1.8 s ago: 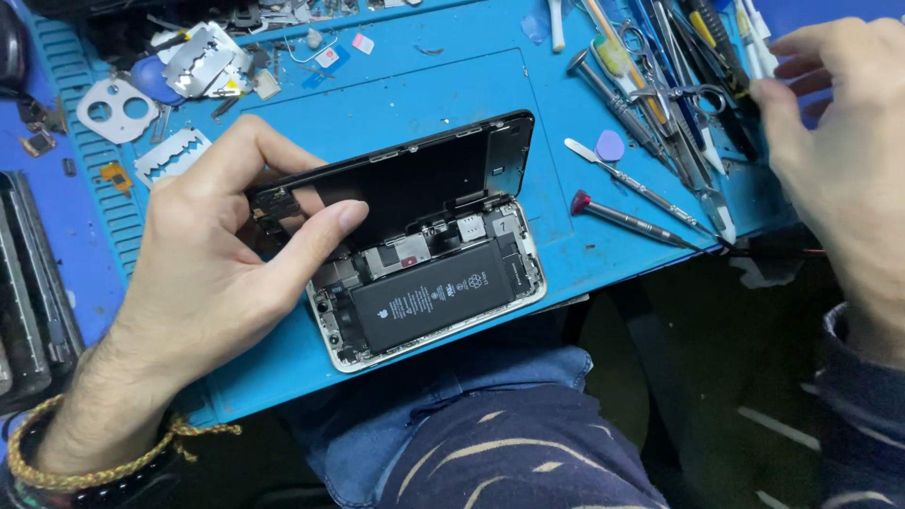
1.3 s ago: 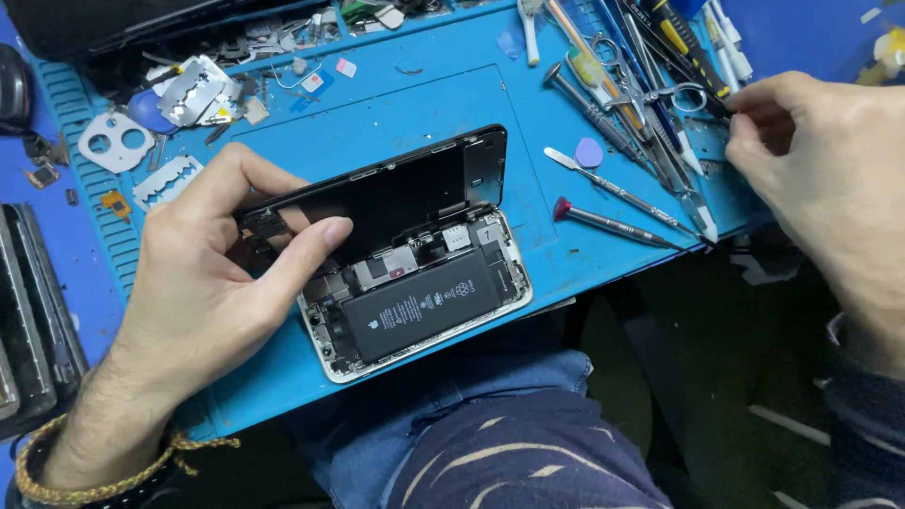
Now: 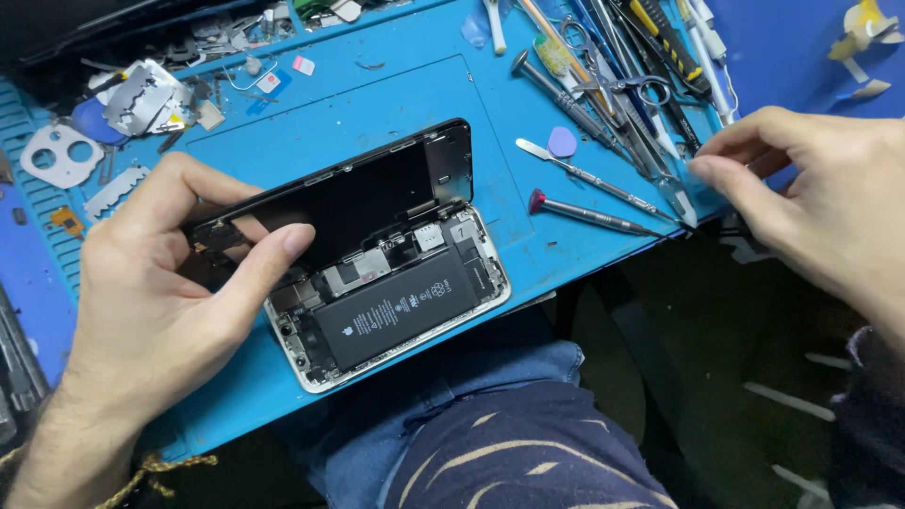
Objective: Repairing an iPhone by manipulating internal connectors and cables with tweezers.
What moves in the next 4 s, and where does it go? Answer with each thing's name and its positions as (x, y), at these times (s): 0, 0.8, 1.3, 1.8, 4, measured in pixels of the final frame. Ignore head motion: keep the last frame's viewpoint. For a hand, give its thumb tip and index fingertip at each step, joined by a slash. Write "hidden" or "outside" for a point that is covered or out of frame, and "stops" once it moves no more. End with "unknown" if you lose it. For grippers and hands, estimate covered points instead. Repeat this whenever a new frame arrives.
iPhone display panel: (346, 198) (359, 210) (350, 204) (347, 205) (327, 233)
red-capped precision screwdriver: (590, 216) (587, 218) (636, 138) (603, 146) (603, 146)
left hand: (296, 239)/(258, 214) (308, 249)/(274, 223) (295, 241)/(265, 220) (298, 237)/(264, 217) (286, 263)/(244, 243)
right hand: (700, 163)/(711, 149) (613, 247)/(624, 219) (676, 169)/(693, 146) (705, 82)/(717, 67) (598, 244)/(585, 237)

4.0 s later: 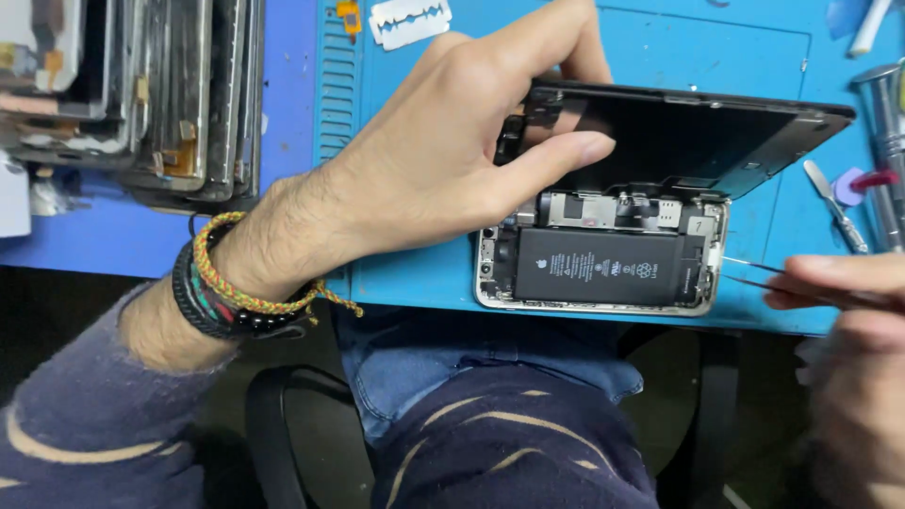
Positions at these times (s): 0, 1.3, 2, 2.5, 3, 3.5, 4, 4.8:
black curved tweezers: (827, 290) (653, 280) stops
left hand: (590, 145)/(567, 98) (595, 152)/(571, 123) (581, 155)/(565, 132) (590, 153)/(566, 128) (586, 163)/(613, 84) (583, 163)/(585, 103) (581, 161)/(565, 113) (576, 162)/(582, 95)
right hand: (857, 310)/(819, 291) (643, 319)/(668, 320) (638, 326)/(649, 317) (644, 324)/(643, 319) (640, 317)/(639, 317) (637, 320)/(635, 317) (633, 328)/(638, 313) (652, 336)/(652, 313)

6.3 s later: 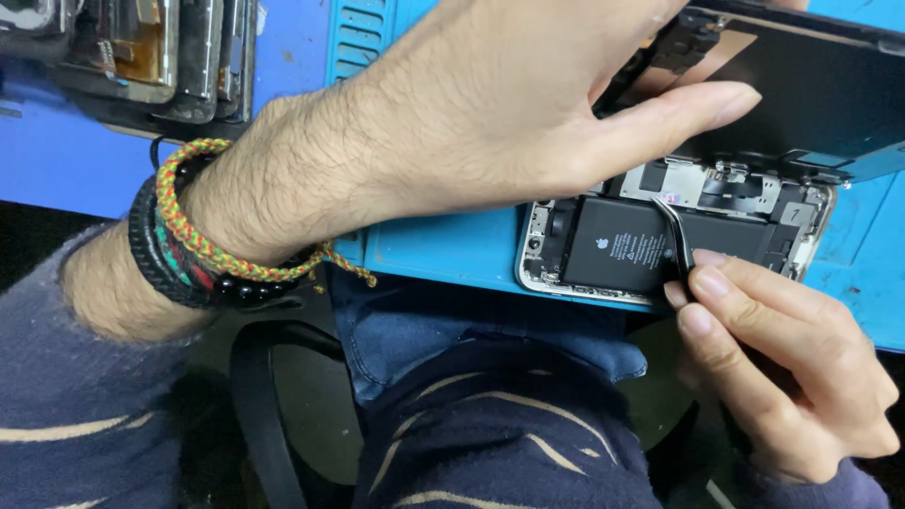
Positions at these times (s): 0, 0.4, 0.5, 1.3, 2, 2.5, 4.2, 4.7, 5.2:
iPhone display panel: (785, 96) (784, 98) (784, 99) (784, 95) (776, 96) (777, 97) (876, 61) outside outside
black curved tweezers: (686, 262) (686, 264) (686, 263) (684, 262) (676, 261) (674, 261) hidden hidden outside
notched metal connector cover plate: (666, 182) (666, 182) (666, 182) (666, 182) (666, 182) (660, 182) hidden hidden outside
left hand: (679, 114)/(729, 26) (681, 124)/(682, 57) (684, 119)/(678, 57) (677, 120)/(711, 33) (677, 120)/(691, 44) (664, 120)/(722, 16) (723, 94)/(735, 11) (755, 65)/outside (746, 64)/(800, 52)

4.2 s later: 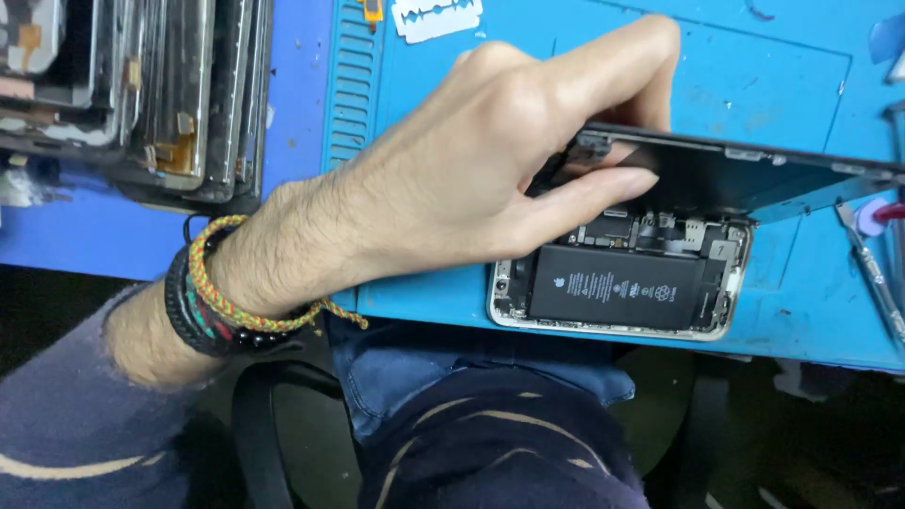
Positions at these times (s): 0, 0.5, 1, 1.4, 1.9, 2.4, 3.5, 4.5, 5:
iPhone display panel: (721, 173) (758, 128) (753, 134) (738, 151) (733, 164) (729, 167) (722, 180) (734, 187) (730, 180)
black curved tweezers: hidden hidden (833, 78) (751, 81) (760, 107) (734, 113) (722, 150) (790, 120) (855, 137)
notched metal connector cover plate: hidden hidden (773, 9) (714, 9) (728, 30) (695, 44) (659, 113) stops
left hand: (627, 186)/(622, 135) (645, 168)/(652, 118) (638, 167)/(673, 161) (630, 182)/(658, 176) (623, 185)/(648, 184) (624, 187)/(650, 187) (610, 208)/(644, 179) (605, 234)/(643, 174) (604, 219)/(639, 171)

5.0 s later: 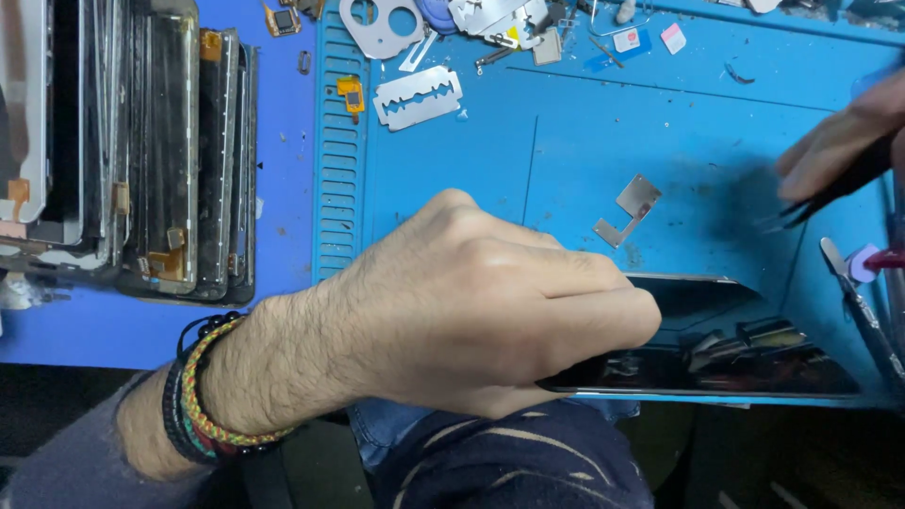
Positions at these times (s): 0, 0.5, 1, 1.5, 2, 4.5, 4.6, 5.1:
iPhone display panel: (690, 339) (699, 331) (692, 329) (690, 329) (692, 329) (724, 328) (717, 308) (708, 287)
black curved tweezers: (841, 184) (805, 72) (733, 83) (705, 92) (727, 54) (812, 95) (768, 92) (725, 89)
left hand: (570, 350)/(600, 327) (584, 327)/(616, 322) (594, 323)/(616, 324) (584, 326)/(606, 326) (579, 324)/(623, 324) (612, 337)/(642, 323) (614, 315)/(632, 311) (626, 312)/(624, 314)
right hand: (857, 100)/(795, 124) (809, 82)/(765, 62) (746, 83)/(744, 69) (715, 91)/(716, 79) (746, 84)/(739, 83) (847, 82)/(828, 78) (804, 83)/(775, 77) (749, 82)/(739, 81)

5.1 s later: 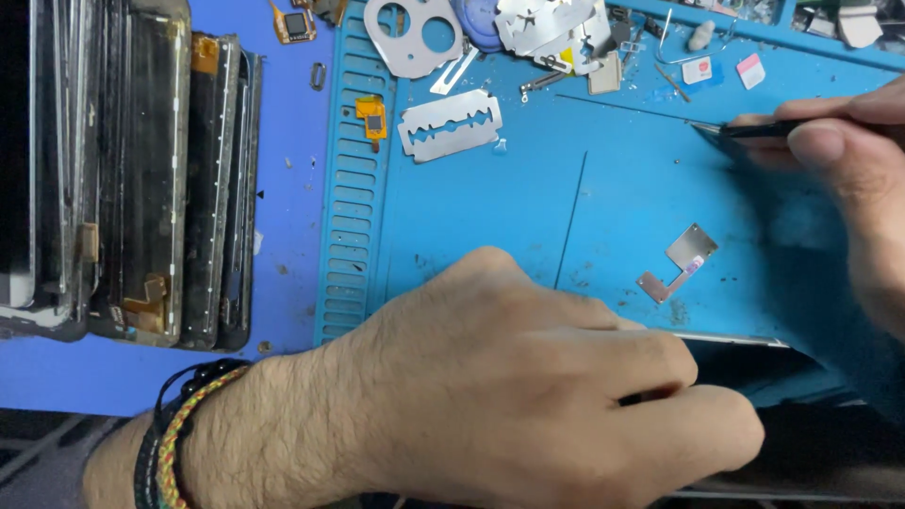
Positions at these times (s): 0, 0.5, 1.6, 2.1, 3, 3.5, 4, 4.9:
black curved tweezers: (789, 129) (764, 128) (779, 137) (761, 121) (759, 123) (772, 161) (767, 167) (781, 155)
left hand: (670, 425)/(669, 429) (683, 436)/(663, 427) (663, 424)/(663, 424) (675, 428)/(667, 418) (680, 427)/(661, 419) (677, 418)/(673, 413) (680, 420)/(692, 414) (663, 397)/(684, 412)
right hand: (824, 126)/(806, 119) (789, 126)/(783, 107) (808, 141)/(788, 123) (787, 114)/(754, 102) (779, 121)/(756, 105) (787, 156)/(753, 161) (791, 160)/(761, 154) (796, 151)/(780, 140)

